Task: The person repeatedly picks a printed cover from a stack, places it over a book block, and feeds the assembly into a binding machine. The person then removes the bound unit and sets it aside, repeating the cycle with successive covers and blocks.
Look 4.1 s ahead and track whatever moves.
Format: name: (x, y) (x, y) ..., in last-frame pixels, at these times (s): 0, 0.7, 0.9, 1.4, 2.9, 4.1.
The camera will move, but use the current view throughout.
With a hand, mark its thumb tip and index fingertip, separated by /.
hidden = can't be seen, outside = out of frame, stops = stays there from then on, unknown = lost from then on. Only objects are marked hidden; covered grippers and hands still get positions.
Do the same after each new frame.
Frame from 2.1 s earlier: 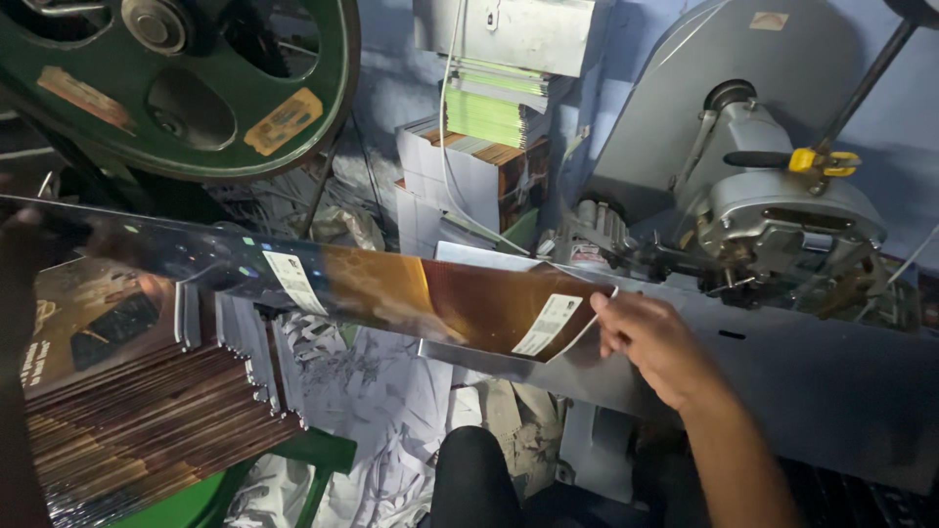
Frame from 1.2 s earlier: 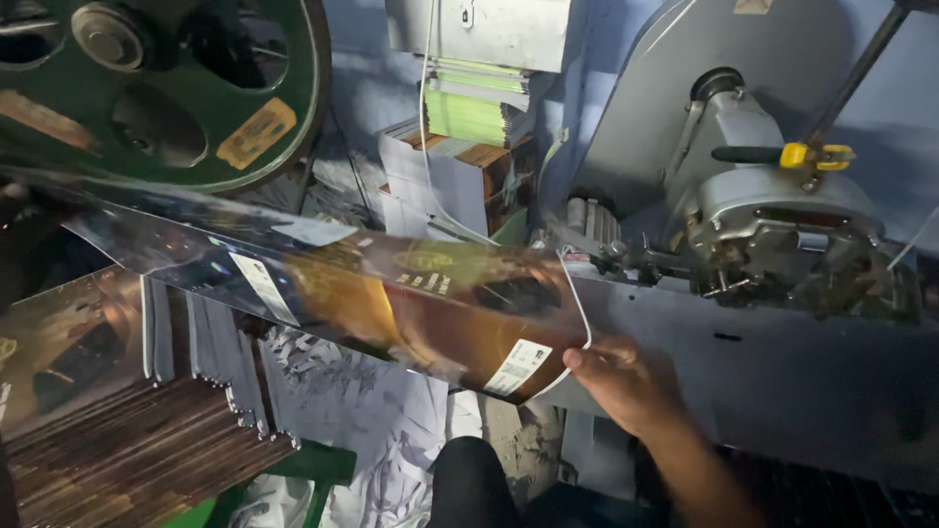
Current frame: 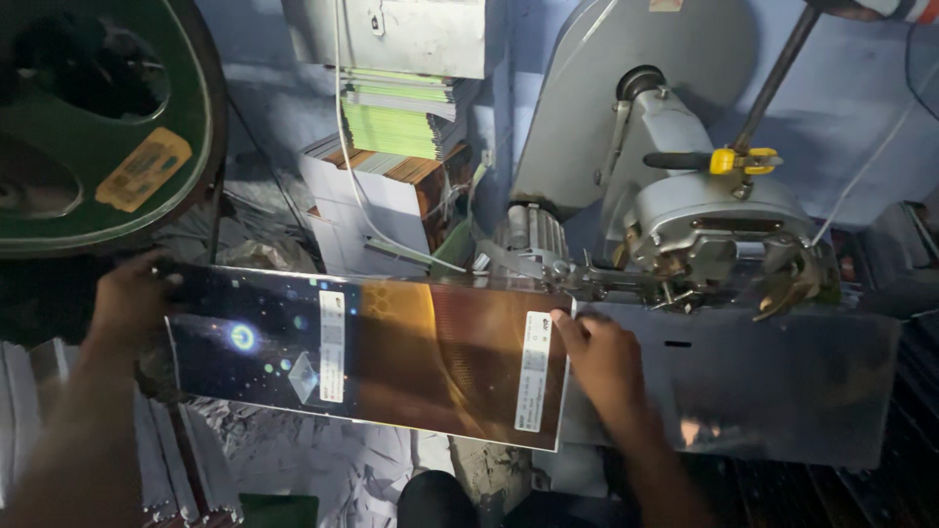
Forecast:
long blue and brown notebook: (362, 353) (462, 365) (483, 365) (502, 368) (585, 372) (650, 376)
left hand: (180, 278)/(177, 258) (287, 295)/(286, 268) (303, 295)/(303, 271) (322, 299)/(323, 275) (397, 303)/(392, 278) (456, 306)/(451, 284)
right hand: (556, 314)/(575, 336) (665, 319)/(678, 338) (687, 324)/(709, 342) (716, 334)/(721, 304) (808, 337)/(807, 305) (733, 334)/(752, 307)

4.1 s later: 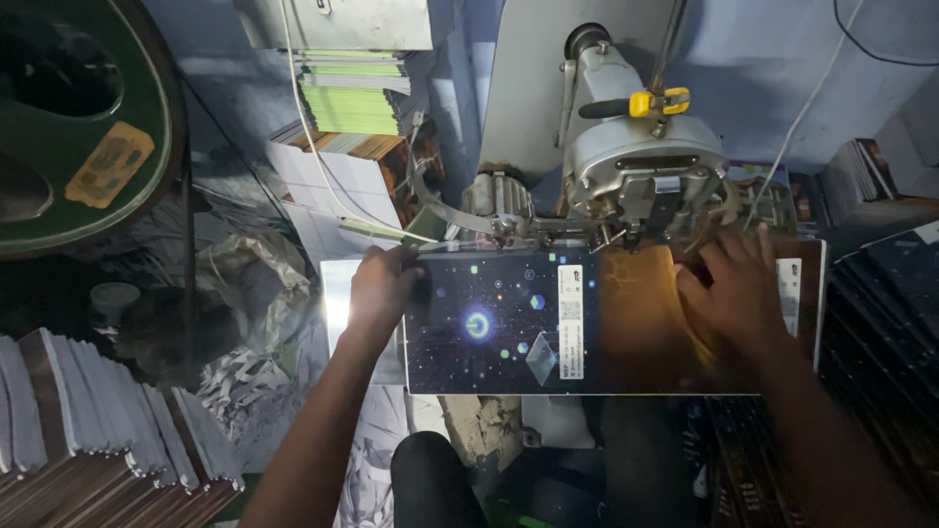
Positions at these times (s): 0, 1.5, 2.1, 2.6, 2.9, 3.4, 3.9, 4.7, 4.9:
long blue and brown notebook: (602, 320) (664, 321) (703, 319) (737, 319) (738, 318) (778, 319) (806, 318) (813, 315) (819, 314)
left hand: (417, 272)/(411, 251) (470, 284)/(469, 279) (501, 290)/(505, 275) (533, 296)/(536, 269) (534, 297)/(538, 270) (569, 295)/(574, 274) (594, 315)/(603, 271) stops
right hand: (677, 274)/(694, 247) (650, 272)/(667, 239) (642, 273)/(649, 238) (675, 272)/(688, 245) (677, 271)/(689, 241) (644, 281)/(652, 245) (672, 278)/(678, 240) (716, 290)/(715, 240) (796, 297)/(772, 232)

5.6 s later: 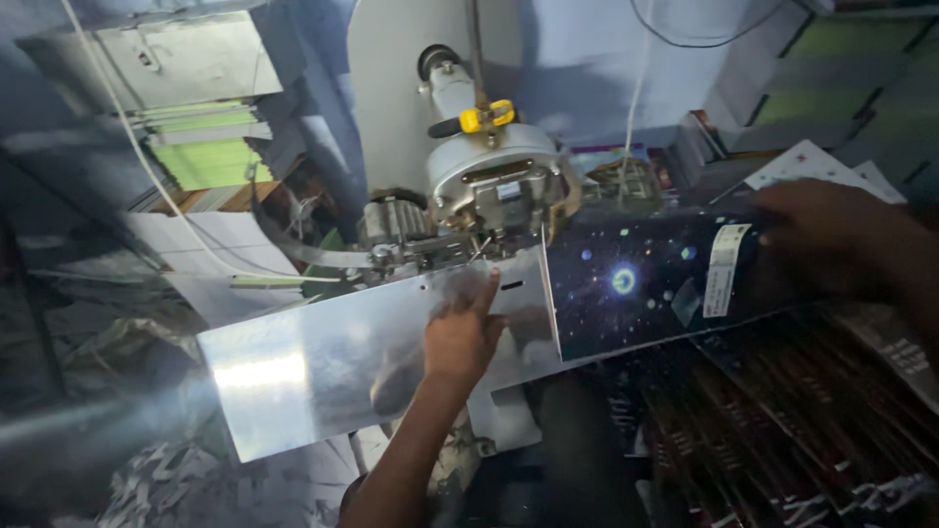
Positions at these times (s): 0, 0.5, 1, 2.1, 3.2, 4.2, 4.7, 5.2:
long blue and brown notebook: (756, 268) (922, 282) (879, 278) (906, 259) (906, 259) hidden hidden hidden
left hand: (504, 323)/(496, 272) (509, 326)/(500, 271) (508, 332)/(503, 273) (501, 322)/(488, 276) (368, 336)/(355, 311) (41, 504)/(11, 488) outside outside
right hand: (768, 242)/(751, 211) outside outside (697, 255)/(694, 248) (395, 325)/(372, 294) (302, 336)/(298, 296) (297, 344)/(291, 304) (297, 347)/(289, 306)

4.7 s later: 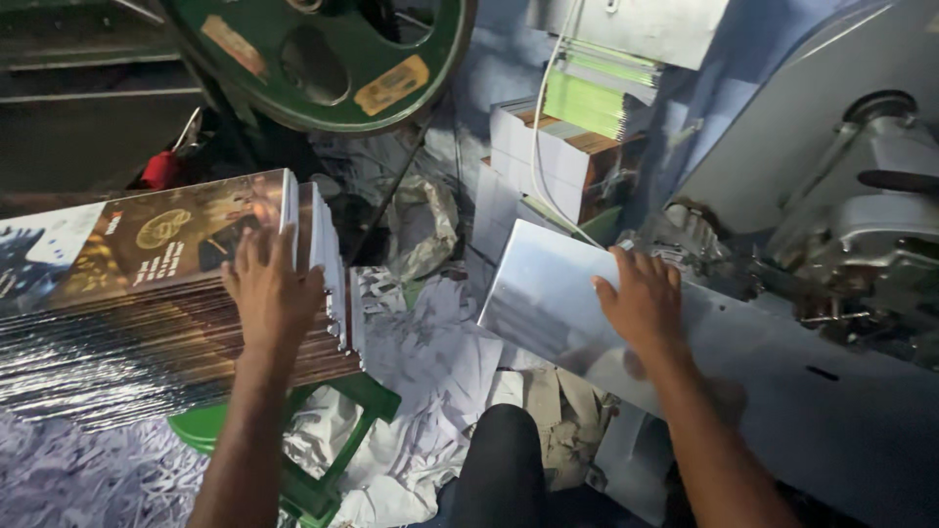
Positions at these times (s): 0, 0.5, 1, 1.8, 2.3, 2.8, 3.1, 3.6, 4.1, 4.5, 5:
long blue and brown notebook: (95, 246) (94, 260) (113, 256) (221, 264) (283, 259) (314, 260) (317, 262) (324, 268) (423, 282) (448, 283) (453, 279)
left hand: (322, 272)/(286, 223) (282, 289)/(254, 250) (272, 287)/(269, 264) (408, 311)/(399, 285) (396, 241)/(391, 225) (401, 211)/(391, 192) (399, 210)/(388, 195) (408, 220)/(397, 203) (412, 225)/(392, 208) (347, 198)/(312, 198) (314, 202)/(276, 183)
right hand: (594, 281)/(614, 248) (594, 283)/(612, 249) (594, 283)/(614, 250) (419, 262)/(406, 266) (473, 262)/(473, 243) (507, 263)/(502, 239) (508, 267)/(504, 247) (512, 304)/(501, 297) (618, 331)/(606, 321) (645, 344)/(629, 336) (647, 345)/(632, 345)

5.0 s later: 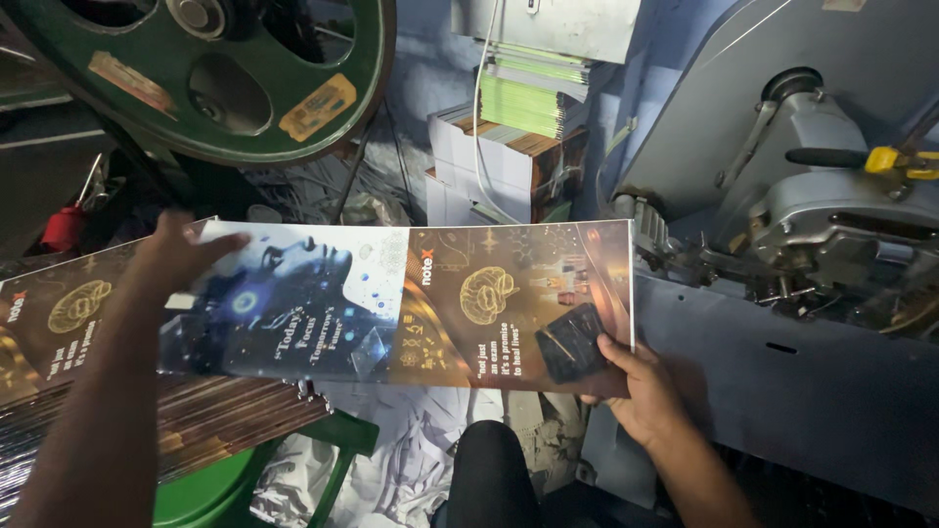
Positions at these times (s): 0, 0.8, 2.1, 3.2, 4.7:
long blue and brown notebook: (402, 307) (397, 289) (386, 219) (504, 307) (581, 329)
left hand: (245, 241)/(200, 226) (131, 231)/(124, 207) (126, 95)/(123, 68) (362, 216)/(363, 202) (426, 237)/(421, 213)
right hand: (606, 339)/(593, 341) (683, 304)/(617, 313) (608, 339)/(597, 349) (702, 309)/(720, 328) (807, 340)/(821, 306)

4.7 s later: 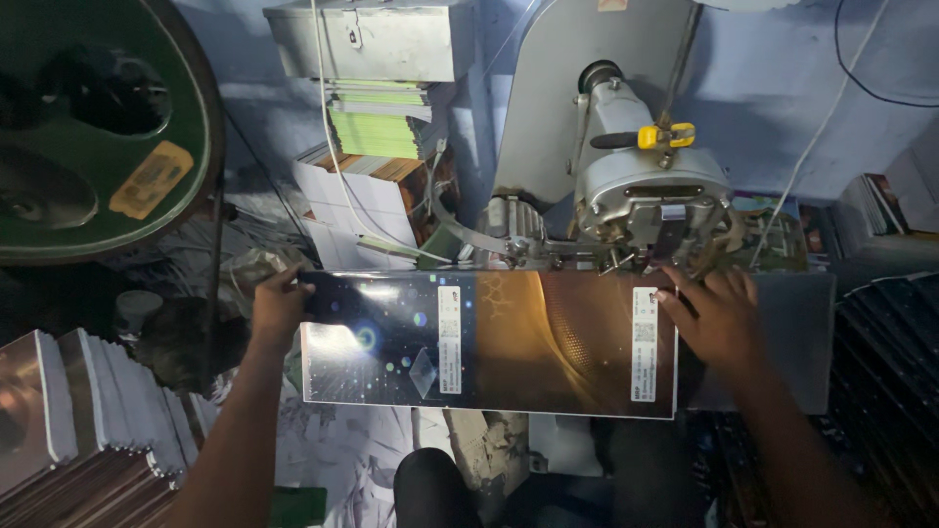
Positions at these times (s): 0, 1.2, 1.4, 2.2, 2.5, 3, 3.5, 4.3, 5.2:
long blue and brown notebook: (478, 340) (532, 342) (540, 341) (572, 342) (593, 342) (608, 341) (650, 342) (679, 344) (739, 342)
left hand: (312, 288)/(302, 265) (362, 287)/(360, 263) (370, 287)/(368, 262) (398, 288)/(397, 262) (416, 288)/(416, 261) (429, 292)/(413, 261) (462, 294)/(464, 290) (492, 291)/(488, 303) (543, 303)/(548, 288)
right hand: (662, 300)/(667, 267) (725, 297)/(730, 268) (735, 298)/(739, 268) (679, 297)/(682, 264) (698, 297)/(709, 265) (697, 296)/(710, 259) (659, 303)/(664, 263) (660, 300)/(671, 259) (681, 299)/(696, 262)

